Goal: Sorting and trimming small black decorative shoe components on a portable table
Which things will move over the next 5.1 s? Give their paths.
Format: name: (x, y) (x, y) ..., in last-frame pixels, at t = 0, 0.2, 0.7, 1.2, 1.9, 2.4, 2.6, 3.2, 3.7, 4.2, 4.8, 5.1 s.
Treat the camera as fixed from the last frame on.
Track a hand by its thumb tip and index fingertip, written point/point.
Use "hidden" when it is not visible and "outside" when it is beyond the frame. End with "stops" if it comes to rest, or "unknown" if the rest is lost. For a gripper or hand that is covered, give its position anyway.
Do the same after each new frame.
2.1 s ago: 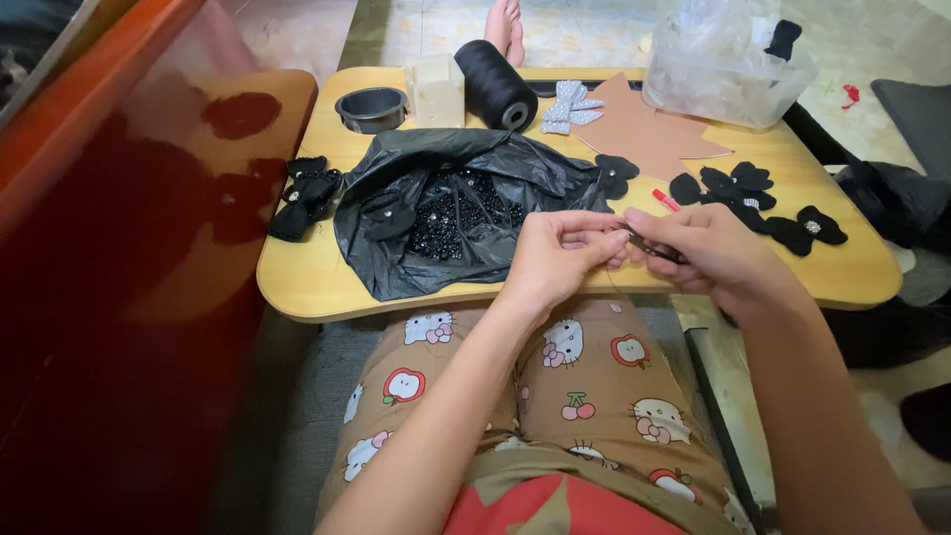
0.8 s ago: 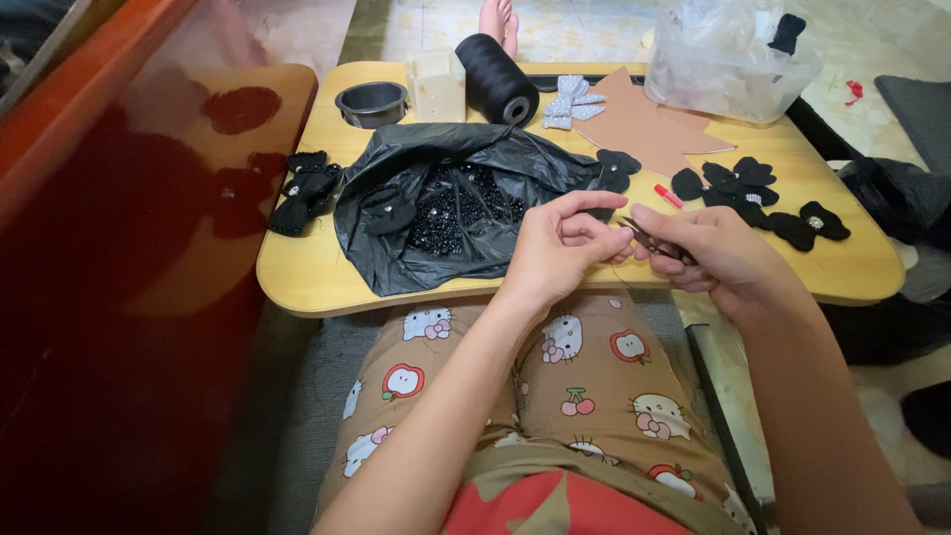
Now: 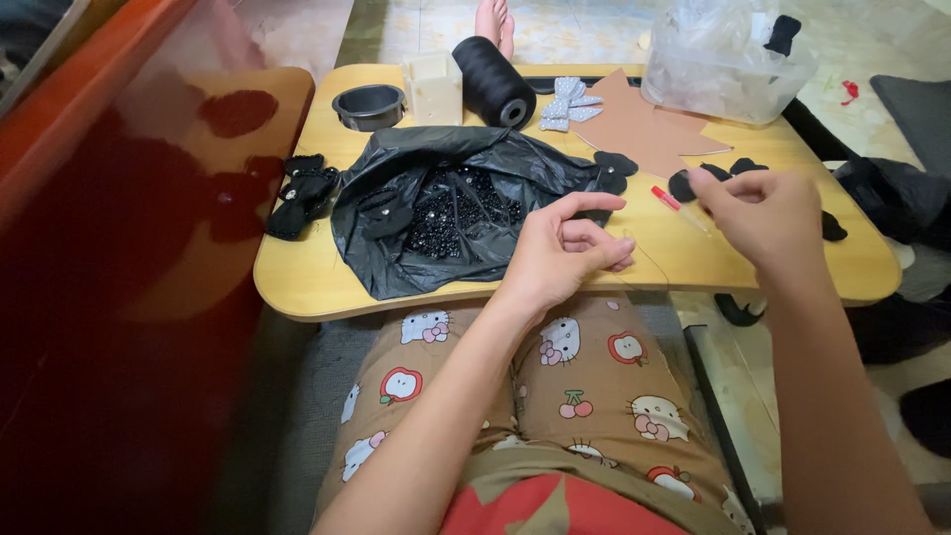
black metal thread snips: (721, 192) (734, 181) (702, 186) (742, 217) stops
black thread with sewing needle: (642, 253) (645, 254) (639, 253) (620, 185) (568, 184) (547, 201) (553, 207) (547, 203) (551, 199) (540, 198) (527, 198) (526, 198)
left hand: (625, 251)/(622, 208) (625, 250)/(621, 209) (621, 250)/(623, 212) (594, 164)/(571, 128) (481, 190)/(452, 136) (377, 209)/(343, 164) (388, 217)/(357, 174) (379, 211)/(354, 178) (386, 212)/(363, 182) stops
right hand: (700, 179)/(715, 210) (725, 177)/(745, 197) (714, 167)/(725, 160) (661, 142)/(585, 194) (673, 138)/(660, 161) (728, 152)/(707, 173) (765, 145)/(725, 166) (771, 147)/(739, 188) (735, 148)/(716, 183) (695, 152)/(684, 184) (663, 164)/(653, 189) (663, 167)/(653, 187)

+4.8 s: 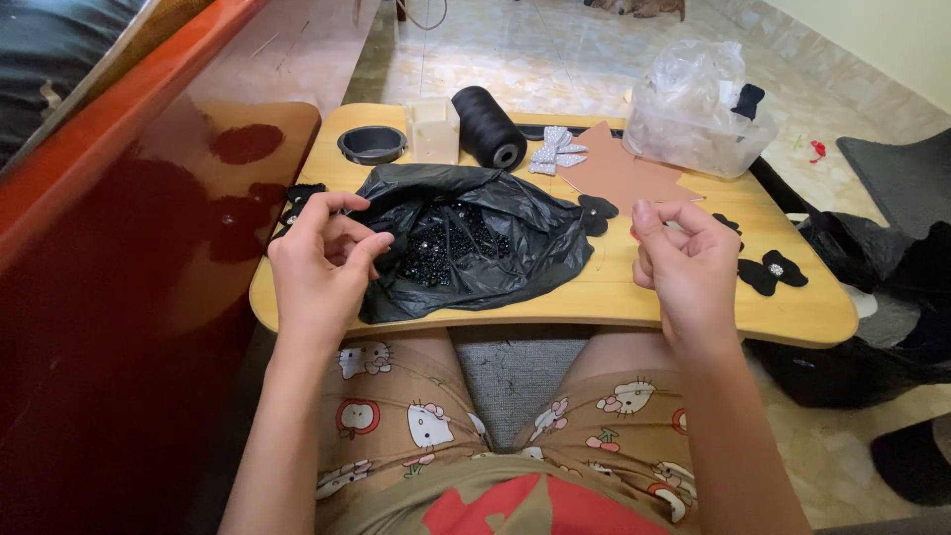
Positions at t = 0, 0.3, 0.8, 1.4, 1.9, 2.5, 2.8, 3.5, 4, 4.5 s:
black thread with sewing needle: (517, 227) (516, 228) (516, 228) (516, 228) (518, 228) (518, 228) (517, 229) (517, 233) (510, 261) (505, 271)
left hand: (384, 238)/(365, 212) (386, 237)/(367, 211) (387, 238)/(367, 212) (385, 238)/(368, 210) (387, 240)/(368, 213) (388, 241)/(370, 214) (387, 240)/(370, 212) (427, 231)/(402, 189) (493, 257)/(478, 206) (506, 279)/(494, 215)
right hand: (641, 201)/(633, 223) (641, 204)/(633, 222) (641, 205)/(633, 224) (640, 204)/(631, 225) (642, 207)/(633, 226) (645, 206)/(634, 227) (640, 207)/(633, 228) (610, 219)/(594, 221) (517, 256)/(510, 234) (509, 270)/(503, 257)

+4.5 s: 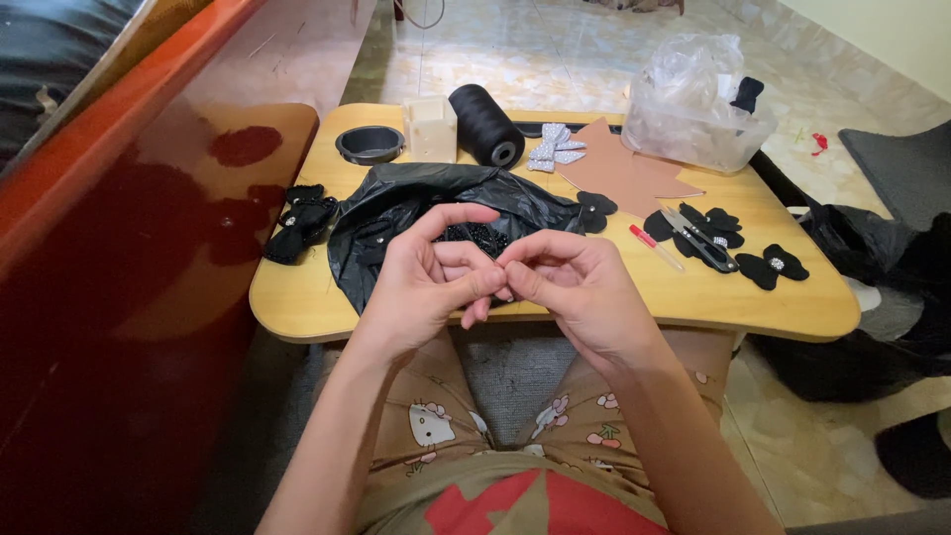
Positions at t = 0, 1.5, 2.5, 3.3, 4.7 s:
black thread with sewing needle: (502, 269) (518, 261) (535, 262) (528, 266) (539, 273)
left hand: (504, 277)/(492, 214) (489, 277)/(495, 280) (518, 271)/(537, 257) (515, 273)/(521, 269) (532, 299)/(530, 298)
right hand: (507, 268)/(500, 255) (531, 253)/(527, 258) (540, 269)/(533, 268) (535, 273)/(528, 276) (536, 268)/(532, 265)

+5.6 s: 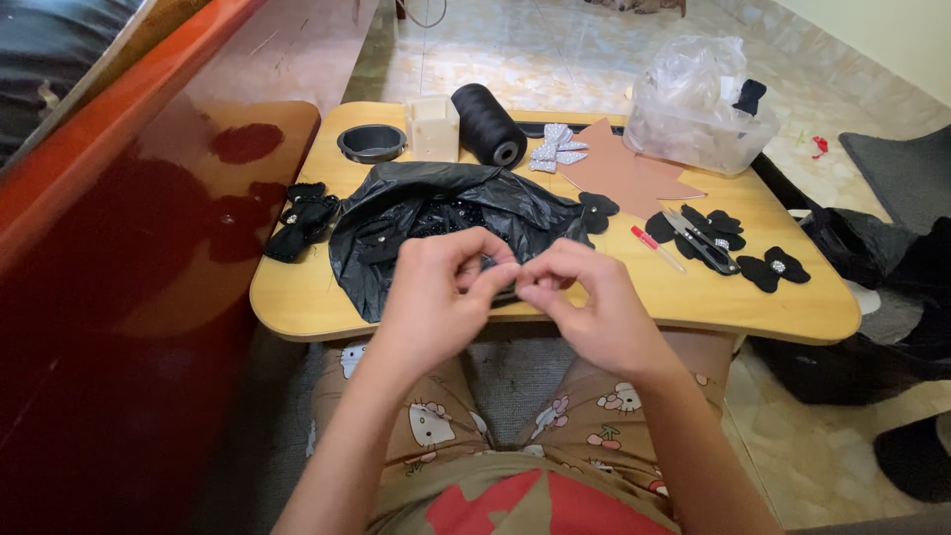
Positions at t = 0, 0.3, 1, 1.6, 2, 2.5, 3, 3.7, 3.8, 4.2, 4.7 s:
black thread with sewing needle: (520, 276) (514, 262) (661, 238) (645, 219) (642, 224) (632, 225) (641, 233) (662, 227) (652, 216) (615, 223) (602, 234)
left hand: (507, 278)/(507, 275) (484, 252)/(486, 248) (601, 266)/(578, 261) (494, 278)/(496, 266) (492, 297)/(496, 285) (480, 283)/(485, 269) (519, 296)/(498, 280) (610, 227)/(610, 224) (616, 215)/(614, 206) (611, 233)/(606, 214) (597, 238)/(595, 229)
right hand: (526, 295)/(517, 293) (550, 271)/(546, 270) (730, 212)/(736, 204) (642, 222)/(643, 221) (639, 228)/(641, 232) (629, 230)/(632, 235) (651, 234)/(653, 234) (722, 227)/(723, 229) (684, 226)/(684, 220) (616, 227)/(605, 227) (603, 234)/(597, 244)

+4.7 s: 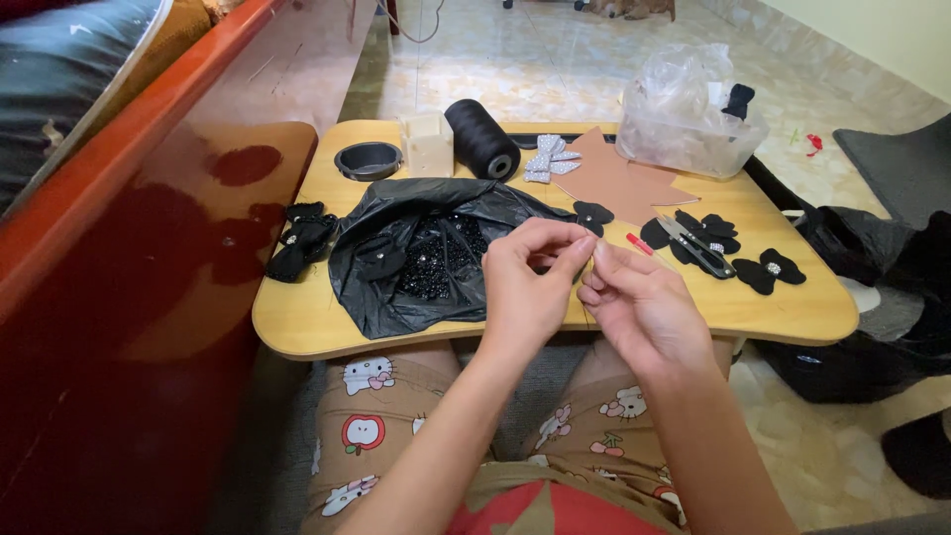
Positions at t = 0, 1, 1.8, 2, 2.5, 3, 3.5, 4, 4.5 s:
black thread with sewing needle: (596, 242) (587, 251) (592, 271) (594, 268) (590, 268) (571, 247) (563, 248) (520, 277) (526, 282)
left hand: (592, 246)/(589, 237) (578, 265)/(580, 261) (455, 321)/(452, 325) (399, 327)/(409, 334) (377, 307)/(388, 313) (379, 284)/(371, 290) (440, 278)/(440, 277) (503, 288)/(506, 299) (502, 285)/(500, 292)
right hand: (597, 243)/(591, 252) (590, 246)/(594, 238) (696, 198)/(688, 204) (730, 189)/(730, 194) (753, 184)/(745, 195) (725, 204)/(718, 212) (683, 206)/(677, 212) (528, 282)/(522, 290) (535, 286)/(532, 289)

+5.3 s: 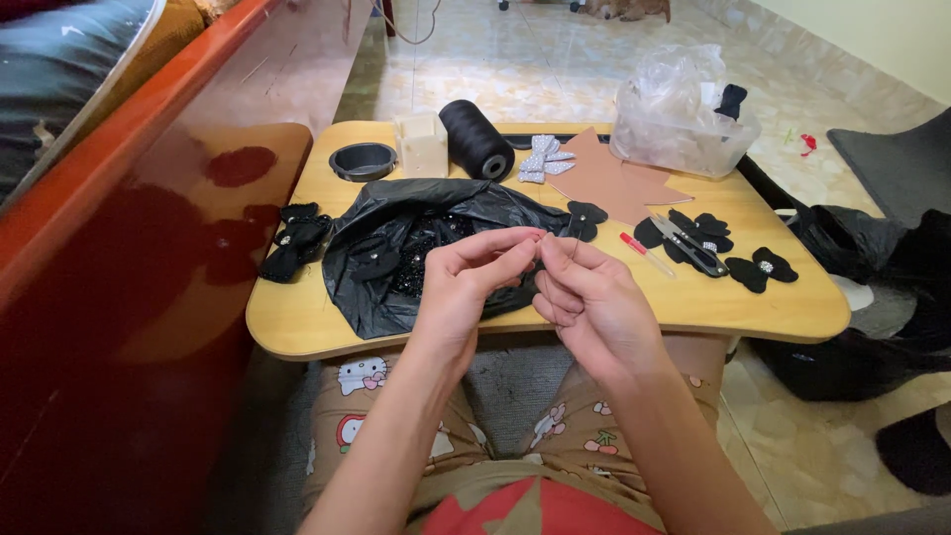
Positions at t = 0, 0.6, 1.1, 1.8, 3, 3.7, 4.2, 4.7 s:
black metal thread snips: (688, 247) (688, 247) (688, 247) (688, 247) (628, 231) (587, 270) (601, 267) (594, 277)
black thread with sewing needle: (544, 238) (534, 242) (519, 247) (514, 256) (521, 266) (531, 259) (542, 256) (542, 261)
left hand: (532, 250)/(532, 232) (529, 248)/(526, 238) (512, 245)/(514, 240) (507, 247)/(510, 242) (513, 265)/(516, 260) (522, 265)/(525, 261) (518, 266)/(523, 265) (522, 275)/(528, 271)
right hand: (546, 240)/(525, 242) (534, 249)/(521, 254) (579, 197)/(581, 184) (626, 254)/(635, 257) (631, 226)/(617, 236) (537, 253)/(549, 293) (560, 239)/(565, 281) (553, 247)/(556, 287)

